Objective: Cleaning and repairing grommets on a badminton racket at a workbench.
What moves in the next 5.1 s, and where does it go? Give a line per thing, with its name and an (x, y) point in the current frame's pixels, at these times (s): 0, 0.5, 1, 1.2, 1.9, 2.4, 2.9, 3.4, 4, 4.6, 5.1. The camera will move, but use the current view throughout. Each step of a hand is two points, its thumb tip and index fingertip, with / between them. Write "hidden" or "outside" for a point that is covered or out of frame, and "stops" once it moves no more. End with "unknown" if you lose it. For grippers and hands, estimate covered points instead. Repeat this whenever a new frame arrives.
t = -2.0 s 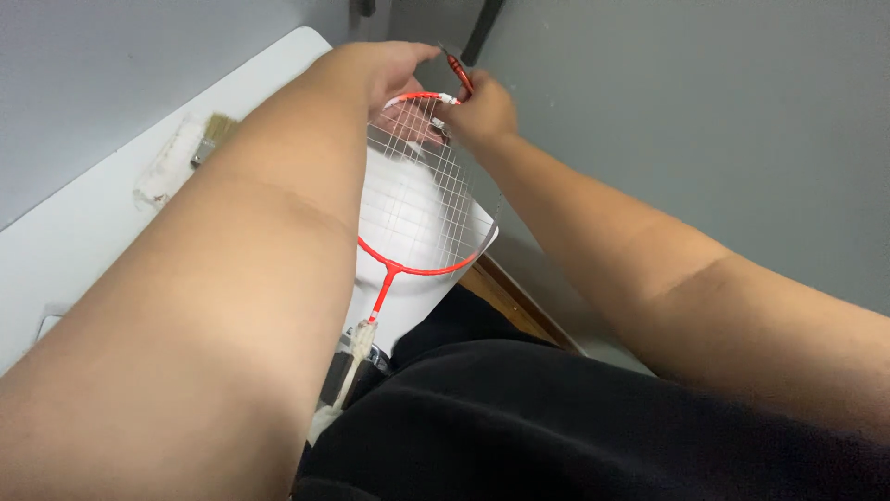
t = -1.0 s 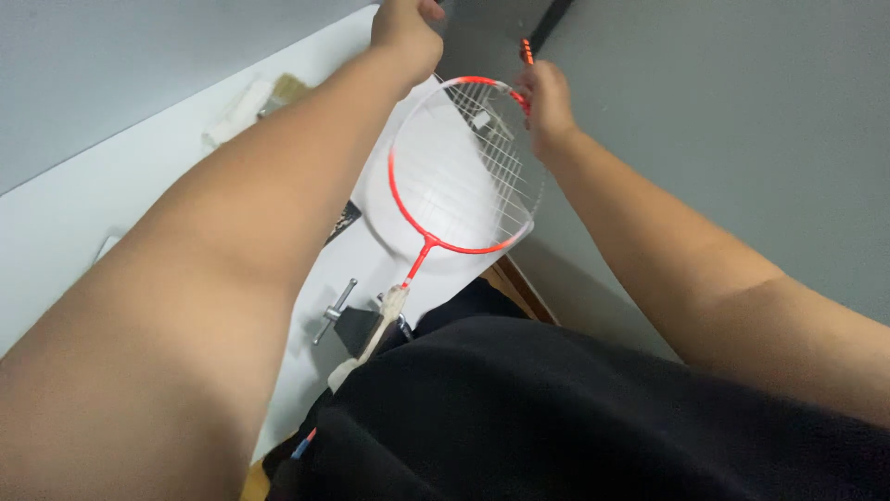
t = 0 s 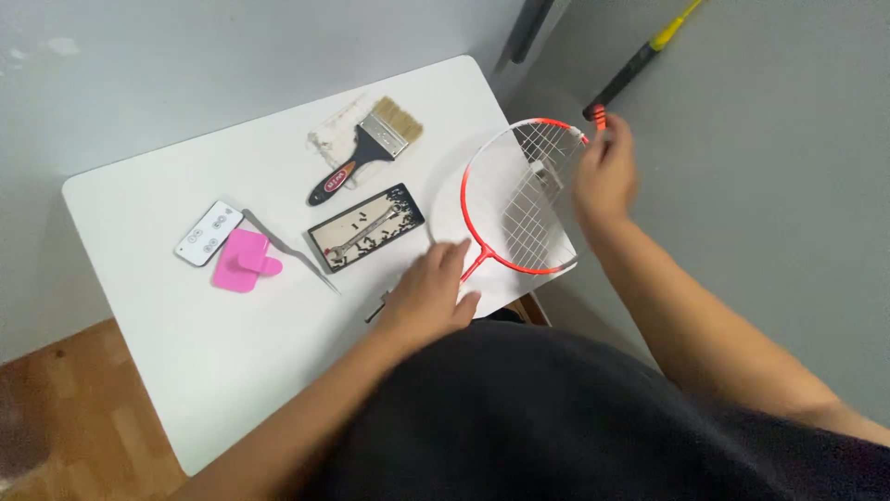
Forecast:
red-handled awl: (601, 121) (468, 262) (486, 276) (491, 277) (500, 273) (503, 279) (500, 281) (500, 279) stops
left hand: (475, 297)/(464, 242) (455, 287)/(453, 268) (450, 292)/(466, 253) stops
right hand: (599, 133)/(607, 117) (482, 278)/(474, 252) (492, 276)/(487, 301) (499, 278)/(494, 304) (491, 280)/(511, 270) (487, 287)/(507, 277) (487, 287)/(508, 279) (486, 288)/(509, 274) (489, 289)/(512, 280) (490, 290)/(512, 280) (489, 282)/(508, 286)

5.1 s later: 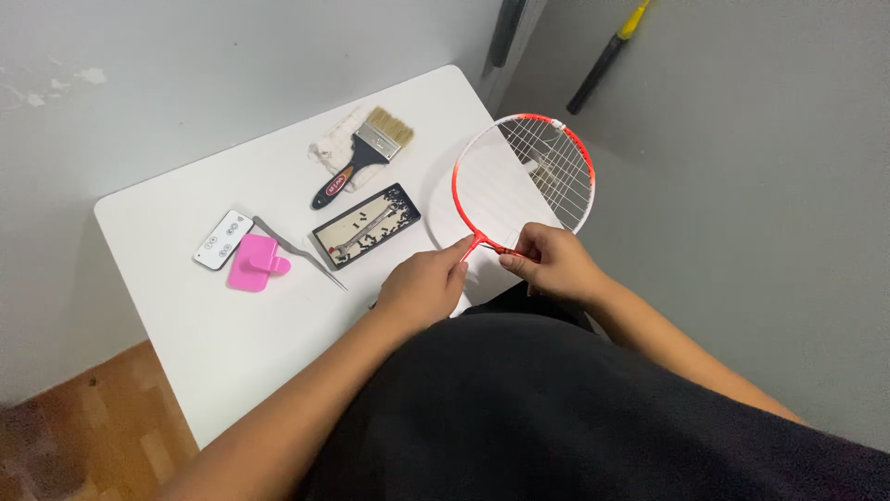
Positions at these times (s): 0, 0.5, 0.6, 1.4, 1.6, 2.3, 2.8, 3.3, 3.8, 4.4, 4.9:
red-handled awl: (510, 252) (514, 247) (515, 244) (452, 240) (427, 233) (370, 199) (370, 198) (353, 221) stops
black-handled paintbrush: (364, 153) (364, 153) (364, 153) (364, 153) (364, 153) (364, 153) (364, 153) (360, 148) (381, 130) (479, 153) (494, 170)
left hand: (464, 267)/(474, 237) (463, 267)/(474, 238) (466, 266)/(475, 238) (449, 235)/(449, 238) (429, 215)/(434, 222) (362, 212)/(366, 195) (352, 199)/(359, 191) (344, 189)/(317, 179) (363, 151)/(357, 168) (474, 218)/(473, 218) (470, 219)/(470, 225)
right hand: (501, 260)/(521, 263) (500, 255)/(518, 255) (498, 252)/(517, 258) (469, 257)/(443, 227) (462, 267)/(435, 230) (448, 278)/(424, 260) (449, 272)/(423, 258) (453, 271)/(427, 260) (456, 272)/(428, 236) (494, 222)/(467, 157) (506, 197)/(489, 149)

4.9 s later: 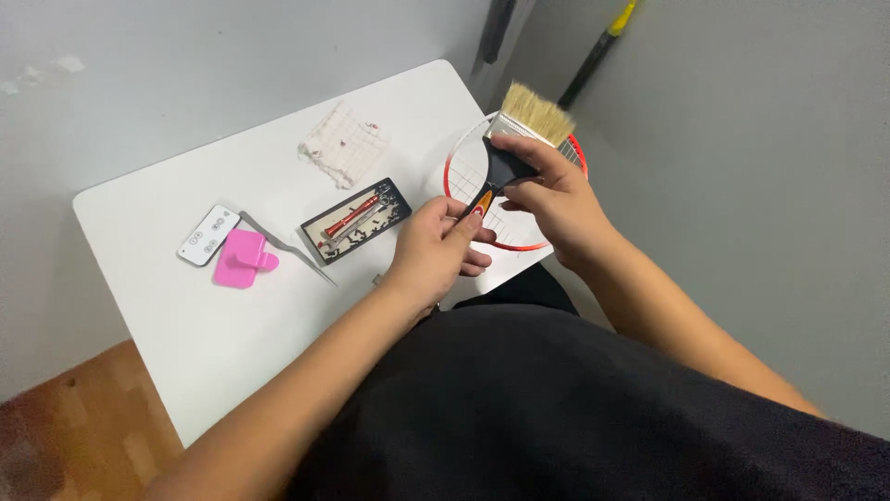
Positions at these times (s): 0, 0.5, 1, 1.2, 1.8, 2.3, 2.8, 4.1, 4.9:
black-handled paintbrush: (506, 164) (505, 159) (499, 152) (507, 164) (501, 182) (486, 178) (483, 177) (495, 162) (467, 140)
left hand: (476, 214)/(475, 219) (473, 207)/(474, 211) (474, 211)/(461, 211) (481, 219)/(462, 201) (489, 160)/(484, 166) (473, 165)/(473, 183) (472, 163)/(474, 181) (469, 253)/(450, 234) (460, 249)/(456, 238)
right hand: (513, 192)/(498, 143) (503, 215)/(501, 133) (521, 185)/(534, 135) (541, 154)/(515, 159) (523, 161)/(499, 148) (499, 200)/(497, 166) (489, 204)/(486, 166) (491, 159)/(482, 160) (460, 147)/(454, 150)

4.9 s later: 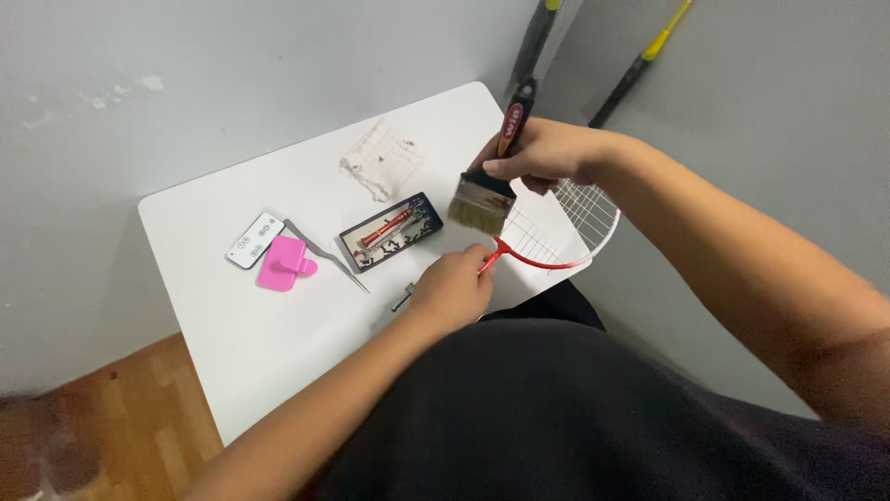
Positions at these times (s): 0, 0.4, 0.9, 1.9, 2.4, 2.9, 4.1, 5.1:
black-handled paintbrush: (496, 164) (501, 169) (550, 126) (562, 143) (550, 200) (532, 196) (522, 188) (570, 154)
left hand: (490, 270)/(485, 259) (489, 269)/(481, 265) (490, 269)/(479, 265) (489, 265)/(482, 260) (492, 265)/(487, 274) (490, 267)/(489, 268) (492, 272)/(492, 274) (495, 273)/(494, 275)
right hand: (488, 171)/(482, 174) (496, 172)/(489, 176) (543, 127)/(542, 115) (559, 152)/(549, 139) (543, 213)/(518, 197) (511, 211)/(501, 191) (506, 203)/(498, 191) (558, 167)/(568, 162)

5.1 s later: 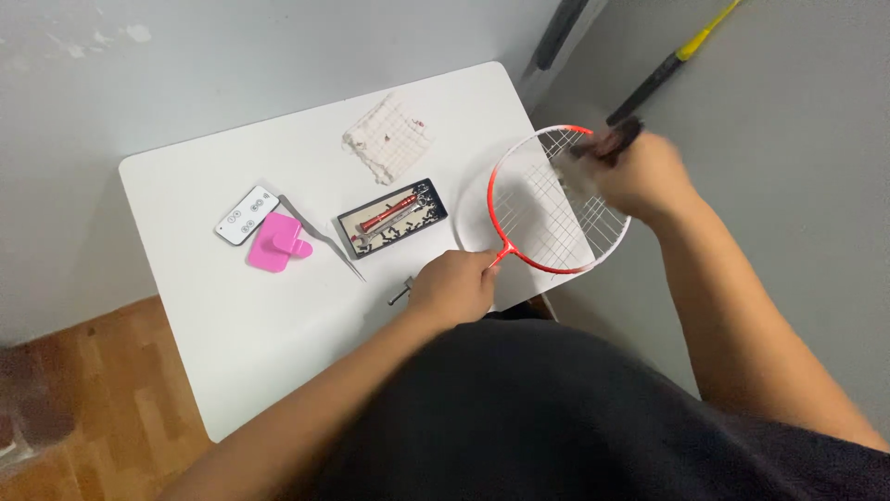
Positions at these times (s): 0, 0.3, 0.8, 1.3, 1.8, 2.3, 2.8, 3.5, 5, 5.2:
red and white badminton racket: (556, 203) (556, 203) (556, 203) (556, 203) (556, 203) (556, 203) (677, 269) (608, 206) (538, 182) (538, 182)
black-handled paintbrush: (591, 156) (566, 173) (528, 186) (493, 180) (459, 100) (457, 120) stops
metal tweezers: (320, 235) (320, 235) (320, 235) (320, 235) (329, 225) (332, 223) (363, 244) (525, 249) (580, 207) (578, 209)
small black vise: hidden hidden hidden hidden (438, 298) (438, 298) (449, 295) (468, 318) hidden hidden
left hand: (496, 271)/(494, 271) (494, 273)/(491, 271) (498, 272)/(495, 271) (509, 276)/(500, 275) (341, 241)/(336, 253) (358, 265)/(350, 264) (375, 263)/(364, 270) (479, 301)/(470, 290) (489, 286)/(502, 246) (489, 285)/(500, 247)
right hand: (575, 167)/(586, 162) (561, 181)/(553, 167) (517, 191)/(515, 187) (483, 183)/(487, 162) (469, 79)/(460, 100) (475, 173)/(478, 164) (516, 204)/(522, 201) (501, 253)/(486, 270) (542, 209)/(535, 212) (542, 207)/(536, 206)

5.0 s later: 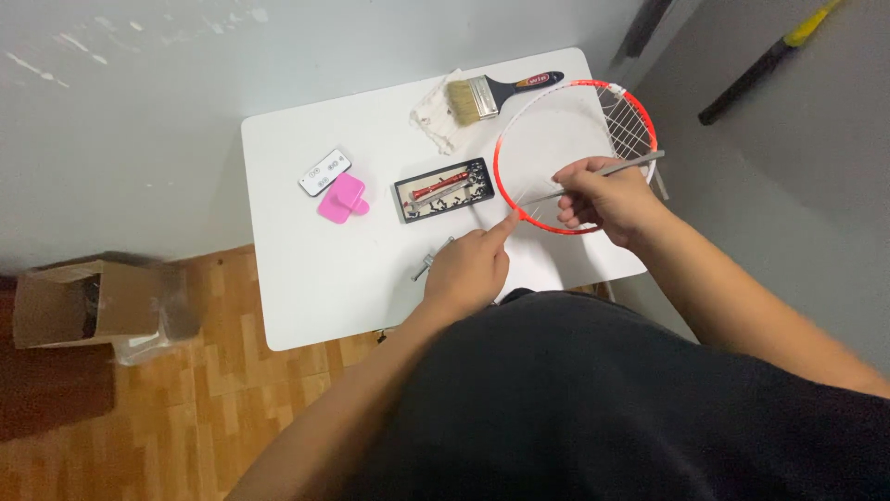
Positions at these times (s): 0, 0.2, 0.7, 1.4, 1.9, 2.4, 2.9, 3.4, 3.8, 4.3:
left hand: (498, 250)/(518, 212) (499, 249)/(515, 212) (499, 249)/(516, 211) (500, 249)/(516, 210) (499, 251)/(516, 211) (499, 250)/(516, 210) (498, 250)/(515, 210) (498, 249)/(516, 211) (493, 237)/(502, 211) (379, 196)/(370, 188)

